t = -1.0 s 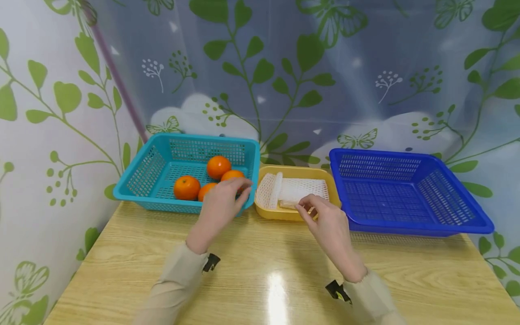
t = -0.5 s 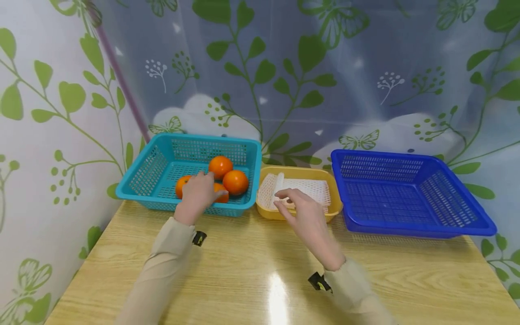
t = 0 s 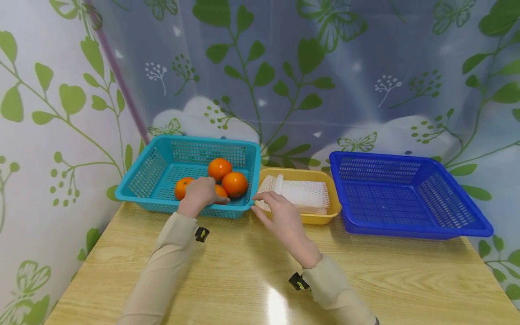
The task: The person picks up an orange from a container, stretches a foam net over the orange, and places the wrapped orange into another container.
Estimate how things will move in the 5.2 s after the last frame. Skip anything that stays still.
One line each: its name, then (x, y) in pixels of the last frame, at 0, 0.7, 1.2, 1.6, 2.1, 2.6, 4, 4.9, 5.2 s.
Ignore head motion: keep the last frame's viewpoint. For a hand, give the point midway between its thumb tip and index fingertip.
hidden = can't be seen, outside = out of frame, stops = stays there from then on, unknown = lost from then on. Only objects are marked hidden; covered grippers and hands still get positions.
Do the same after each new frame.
orange: (219, 193) (222, 174) (250, 182) (264, 184) (282, 201) (290, 231) (287, 247) stops
left hand: (224, 195) (230, 166) (246, 168) (259, 170) (285, 191) (291, 224) (288, 238) stops
right hand: (253, 201) (248, 193) (253, 184) (265, 182) (284, 198) (290, 227) (293, 217) (302, 188) (306, 182)

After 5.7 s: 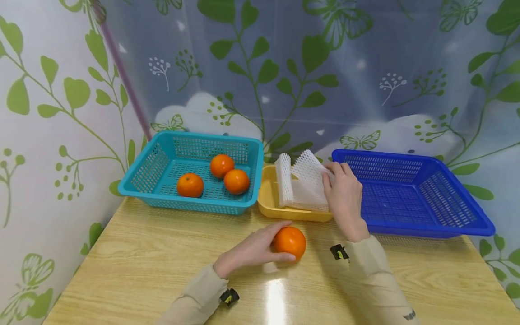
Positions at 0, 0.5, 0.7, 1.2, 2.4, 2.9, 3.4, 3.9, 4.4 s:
white foam net sleeve: (311, 172) (315, 169) (314, 165) (308, 177) (303, 222) (296, 223) (292, 234) (292, 243) (290, 244)
left hand: (291, 235) (290, 232) (289, 222) (292, 203) (290, 200) (291, 205) (282, 211) (279, 219) (277, 223)
right hand: (320, 169) (326, 167) (327, 167) (314, 185) (298, 204) (302, 208) (304, 218) (303, 226) (303, 231)

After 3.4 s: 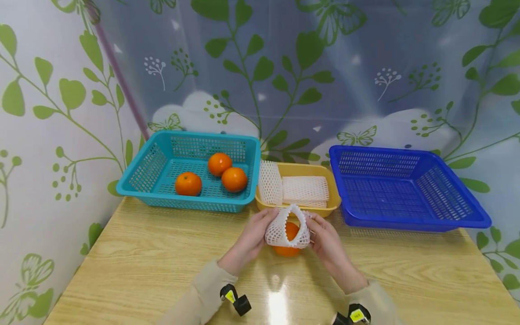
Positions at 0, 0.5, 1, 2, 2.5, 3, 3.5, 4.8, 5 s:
orange: (287, 241) (288, 240) (289, 239) (283, 236) (287, 231) (288, 231) (285, 228) stops
white foam net sleeve: (288, 229) (288, 239) (287, 240) (285, 235) (288, 231) stops
left hand: (280, 208) (277, 216) (275, 220) (278, 211) (277, 211) (281, 209) (278, 210) (283, 205) (282, 204)
right hand: (302, 215) (301, 223) (301, 227) (291, 218) (299, 213) (300, 215) (303, 206) (286, 220) (286, 219)

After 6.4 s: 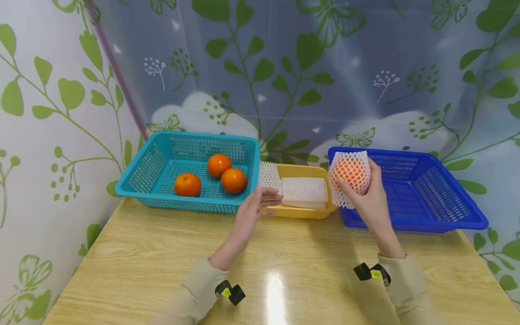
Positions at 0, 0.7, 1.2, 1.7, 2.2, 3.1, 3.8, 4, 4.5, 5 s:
orange: (349, 174) (355, 194) (356, 193) (355, 200) stops
orange: (187, 185) (187, 185) (187, 185) (187, 185) (192, 185) (221, 163) (280, 192) (286, 195) (287, 205) (288, 230)
white foam net sleeve: (350, 177) (354, 191) (354, 191) (355, 195) (360, 198) stops
left hand: (269, 188) (253, 182) (234, 171) (201, 162) (200, 176) (225, 156) (283, 189) (288, 192) (289, 204) (288, 225)
right hand: (346, 168) (352, 189) (350, 189) (349, 181) (335, 183) (290, 203) (287, 193) (289, 192) (289, 201) (287, 226)

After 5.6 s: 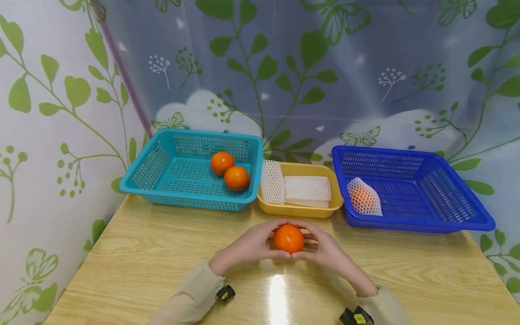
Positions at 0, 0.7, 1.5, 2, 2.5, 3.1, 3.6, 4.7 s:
white foam net sleeve: (307, 189) (307, 189) (297, 188) (299, 167) (307, 162) (300, 185) (295, 192) (289, 219)
left hand: (290, 235) (289, 236) (290, 236) (290, 236) (289, 226) (280, 200) (276, 197) (287, 208)
right hand: (289, 235) (298, 217) (294, 189) (304, 170) (317, 160) (315, 183) (310, 192) (291, 210)

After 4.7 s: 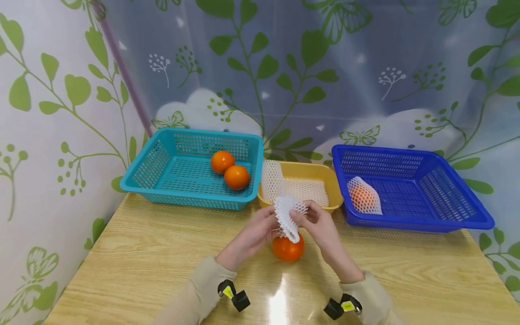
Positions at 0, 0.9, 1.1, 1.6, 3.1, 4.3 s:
orange: (288, 246) (288, 246) (288, 246) (289, 241) (287, 229) (285, 211)
white foam net sleeve: (289, 218) (288, 226) (288, 233) (289, 240) (287, 229) (288, 217)
left hand: (287, 207) (278, 209) (277, 216) (277, 223) (280, 215) (290, 203)
right hand: (291, 209) (303, 213) (301, 219) (302, 224) (299, 211) (302, 210)

